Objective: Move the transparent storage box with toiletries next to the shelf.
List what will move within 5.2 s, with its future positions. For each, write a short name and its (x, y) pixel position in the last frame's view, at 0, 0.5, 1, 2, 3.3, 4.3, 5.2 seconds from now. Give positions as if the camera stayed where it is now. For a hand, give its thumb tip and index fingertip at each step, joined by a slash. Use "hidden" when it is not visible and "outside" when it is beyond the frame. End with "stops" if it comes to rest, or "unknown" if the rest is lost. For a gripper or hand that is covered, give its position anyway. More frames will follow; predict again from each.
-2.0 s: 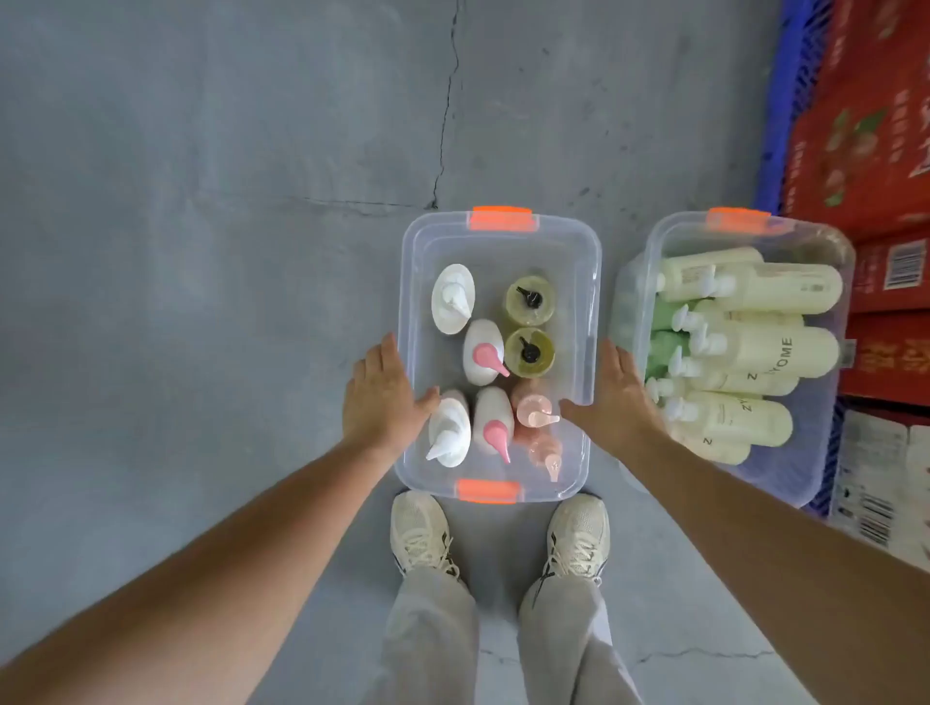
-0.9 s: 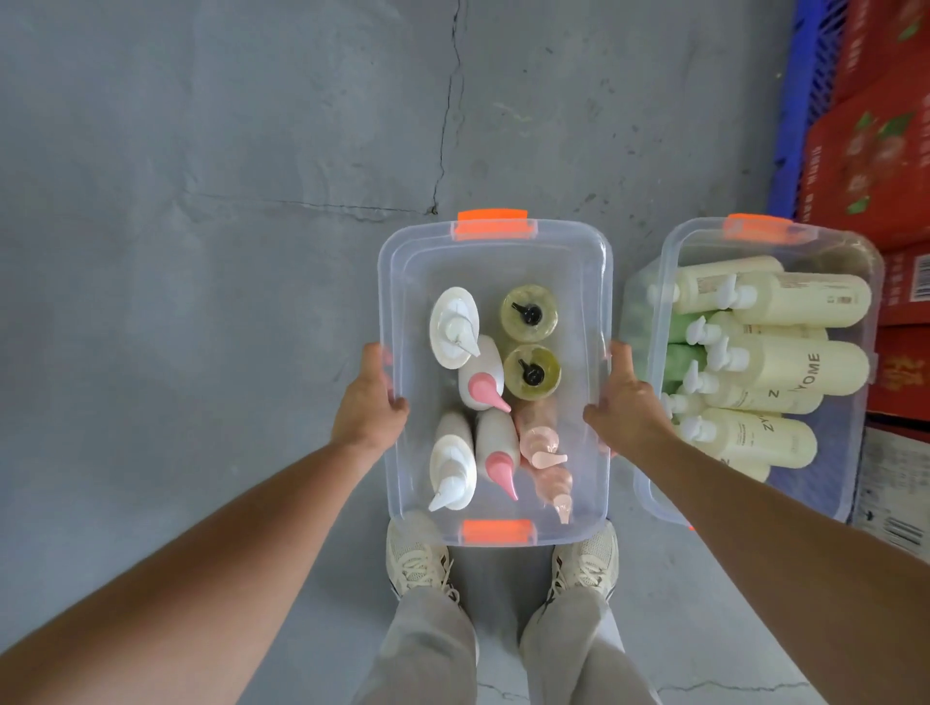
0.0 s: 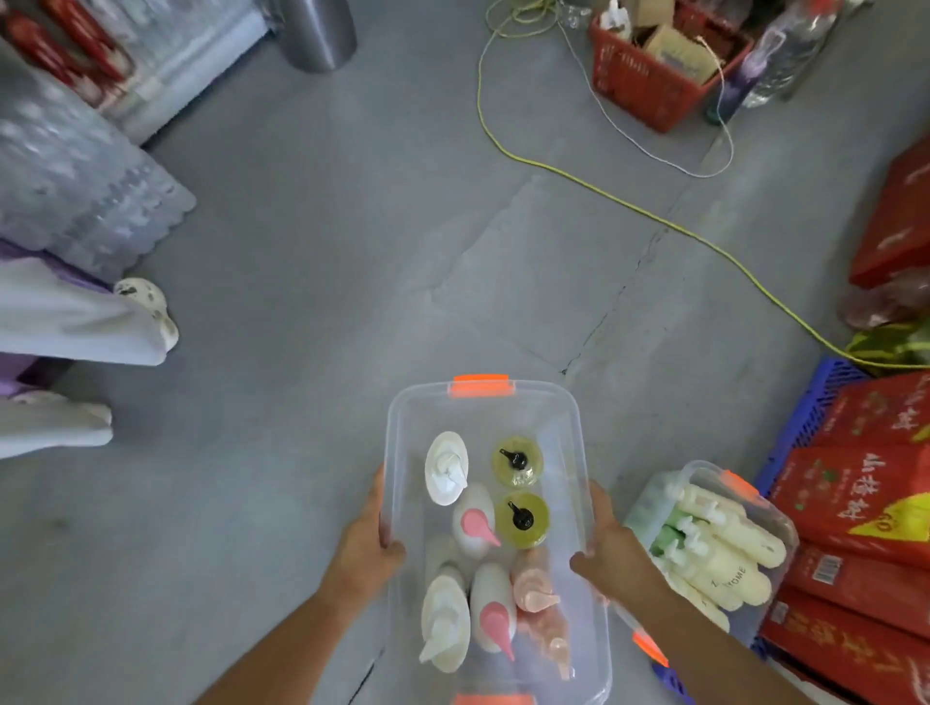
clear storage box of assorted pump bottles: (491, 545) outside outside outside outside outside outside
white Olay body wash pump bottle: (446, 468) (174, 672) outside outside outside outside outside
white Olay body wash pump bottle: (445, 619) outside outside outside outside outside outside
left hand: (390, 546)/(389, 459) outside outside outside outside outside outside
right hand: (574, 558)/(587, 478) (399, 632)/(365, 530) outside outside outside outside outside

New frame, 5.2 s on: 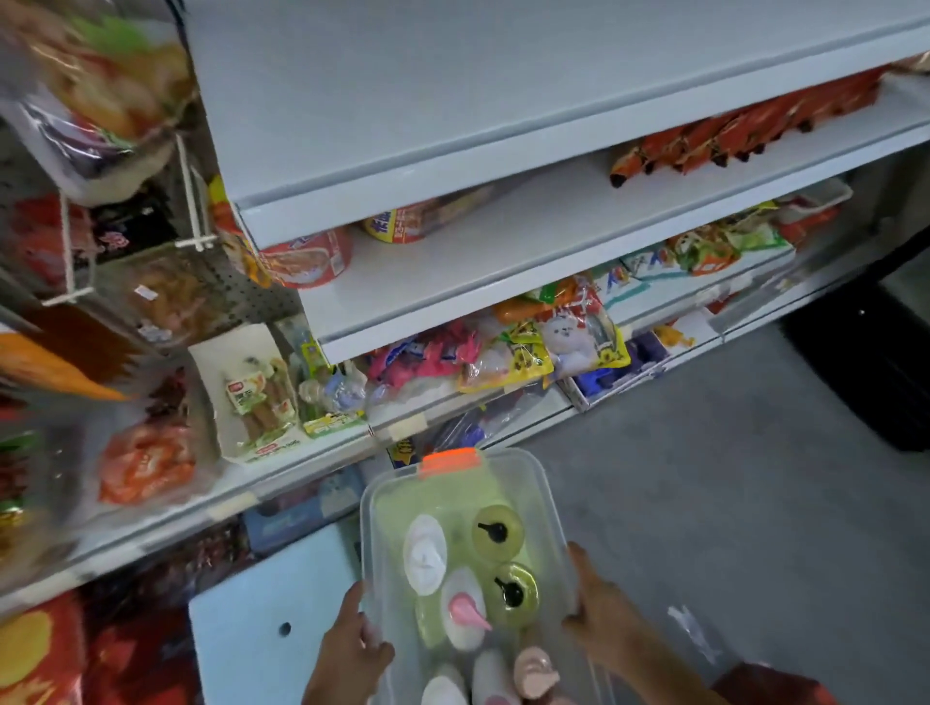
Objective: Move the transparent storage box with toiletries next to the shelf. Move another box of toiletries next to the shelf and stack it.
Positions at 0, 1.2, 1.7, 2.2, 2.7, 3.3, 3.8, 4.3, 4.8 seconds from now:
clear storage box of assorted pump bottles: (477, 596) (461, 520) (461, 529) (460, 534) (440, 543) (440, 543) (440, 543) hidden hidden
white Olay body wash pump bottle: (424, 554) (404, 499) (403, 502) (403, 501) (404, 504) (404, 504) (404, 504) hidden hidden
white Olay body wash pump bottle: (445, 689) (456, 607) (454, 611) (455, 612) (455, 616) (455, 616) hidden hidden hidden
left hand: (388, 651)/(375, 582) (392, 577)/(363, 531) (395, 575)/(364, 530) (395, 575)/(362, 529) (389, 556)/(355, 527) (337, 541)/(308, 530) outside unknown
right hand: (568, 622)/(567, 541) (523, 503)/(510, 451) (522, 507)/(508, 453) (521, 507)/(509, 453) (519, 487)/(514, 448) (470, 455)/(464, 419) (76, 630)/(65, 567) unknown

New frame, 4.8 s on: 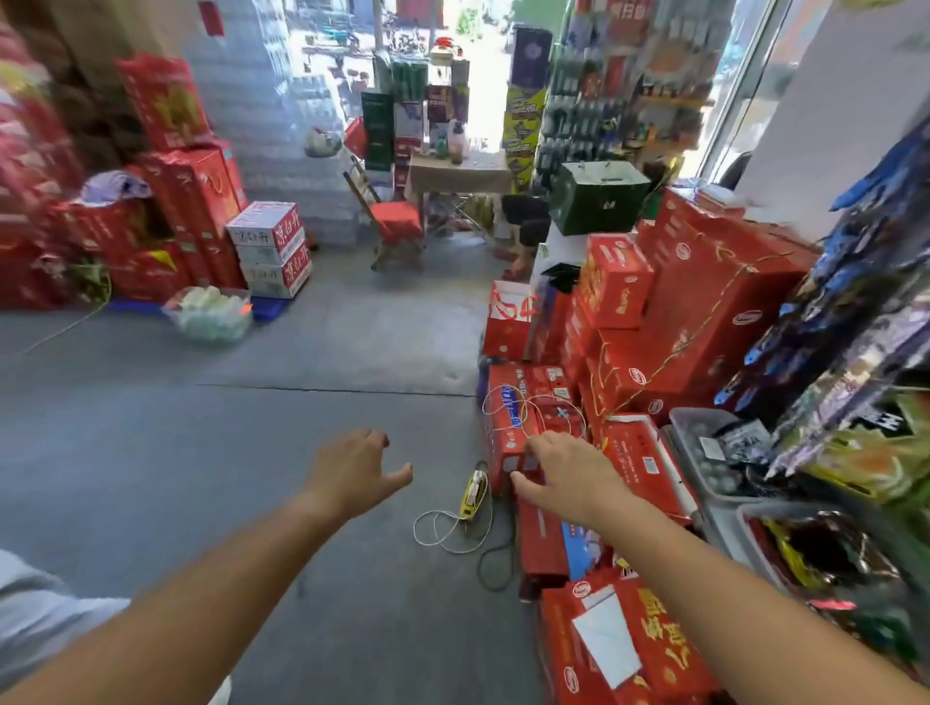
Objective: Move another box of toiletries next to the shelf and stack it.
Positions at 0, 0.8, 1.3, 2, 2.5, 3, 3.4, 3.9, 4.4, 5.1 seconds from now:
left hand: (413, 461)/(386, 436) (347, 284)/(323, 281) (287, 230)/(268, 236) (255, 179)/(238, 185) (213, 160)/(198, 178) (177, 161)/(165, 178) (165, 181)/(155, 195) (158, 216)/(148, 228) (178, 276)/(164, 288) (205, 314)/(185, 318)
right hand: (512, 471)/(531, 456) (403, 268)/(410, 263) (332, 214)/(340, 213) (285, 166)/(290, 169) (240, 158)/(245, 163) (200, 153)/(202, 157) (189, 176)/(182, 178) (176, 207)/(175, 210) (198, 258)/(199, 261) (225, 293)/(215, 291)

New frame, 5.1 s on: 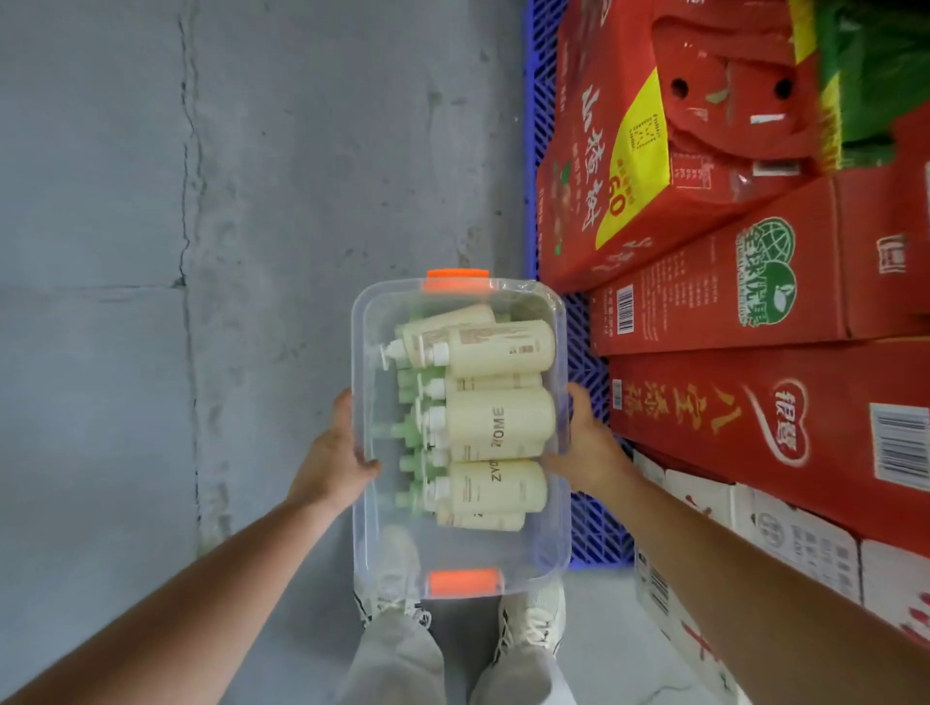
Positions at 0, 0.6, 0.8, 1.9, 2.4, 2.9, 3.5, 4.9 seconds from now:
clear storage box of cream Ziyome bottles: (461, 436) (464, 438) (460, 469) hidden hidden hidden hidden hidden
left hand: (377, 461)/(354, 389) (367, 455)/(361, 382) (351, 473)/(335, 388) unknown

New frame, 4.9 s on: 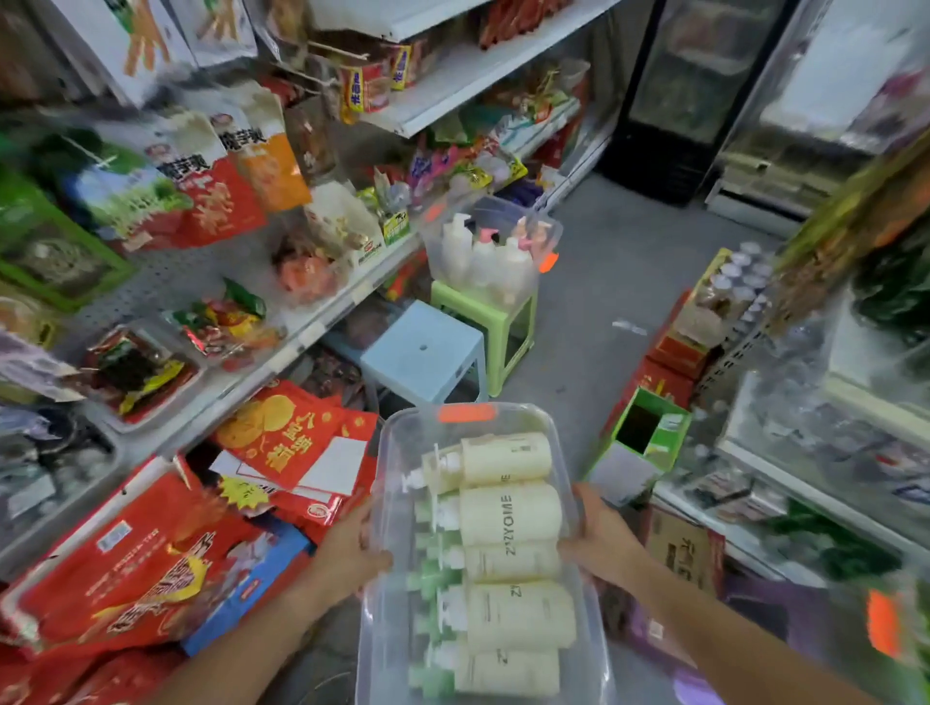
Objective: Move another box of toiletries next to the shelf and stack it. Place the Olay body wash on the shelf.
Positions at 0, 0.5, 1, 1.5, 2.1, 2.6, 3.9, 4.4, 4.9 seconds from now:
clear storage box of cream Ziyome bottles: (482, 567) (474, 362) (442, 261) (418, 281) (415, 290) (418, 291) (427, 271) stops
left hand: (381, 562)/(396, 505) (405, 382)/(399, 350) (407, 299)/(378, 267) (394, 325)/(360, 313) (394, 332)/(363, 316) (396, 330)/(363, 323) (378, 286)/(357, 298) (431, 129)/(406, 133) (517, 86)/(492, 95)
right hand: (554, 549)/(564, 495) (530, 360)/(534, 333) (489, 263)/(478, 251) (446, 264)/(429, 252) (440, 274)/(426, 262) (442, 274)/(427, 260) (441, 228)/(442, 231) (495, 89)/(496, 96) (582, 67)/(586, 80)

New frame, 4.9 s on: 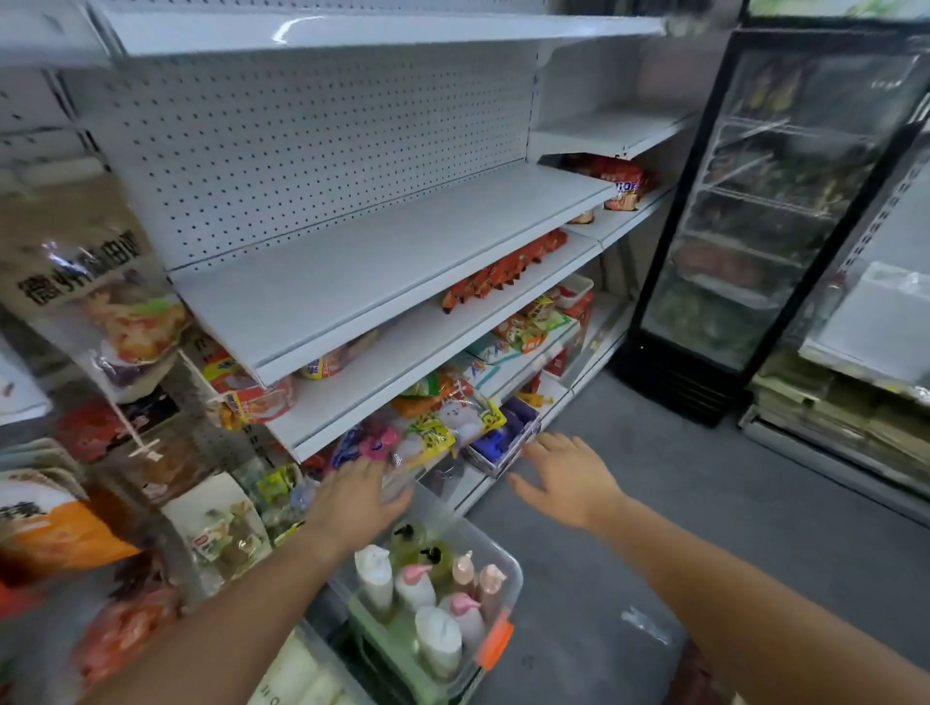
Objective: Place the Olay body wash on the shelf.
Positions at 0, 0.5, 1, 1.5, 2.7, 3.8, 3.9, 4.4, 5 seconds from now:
white Olay body wash pump bottle: (373, 579) (373, 579) (373, 579) (373, 579) (373, 579) (380, 572) (379, 573) (372, 562) (335, 470)
white Olay body wash pump bottle: (437, 641) (437, 641) (437, 641) (437, 641) (437, 641) (434, 624) (434, 623) (432, 622) (379, 554)
left hand: (412, 483)/(388, 468) (403, 437)/(378, 434) (341, 409)/(313, 412) (321, 457)/(272, 477) (441, 583)/(433, 623) (449, 601)/(413, 651) (449, 602)/(421, 642) (444, 599)/(416, 635) (391, 536)/(367, 563)
right hand: (513, 475)/(530, 463) (489, 404)/(502, 396) (405, 362)/(412, 354) (365, 415)/(362, 406) (384, 513)/(355, 537) (386, 549)/(363, 578) (386, 552)/(365, 579) (383, 550)/(357, 571) (349, 450)/(296, 467)

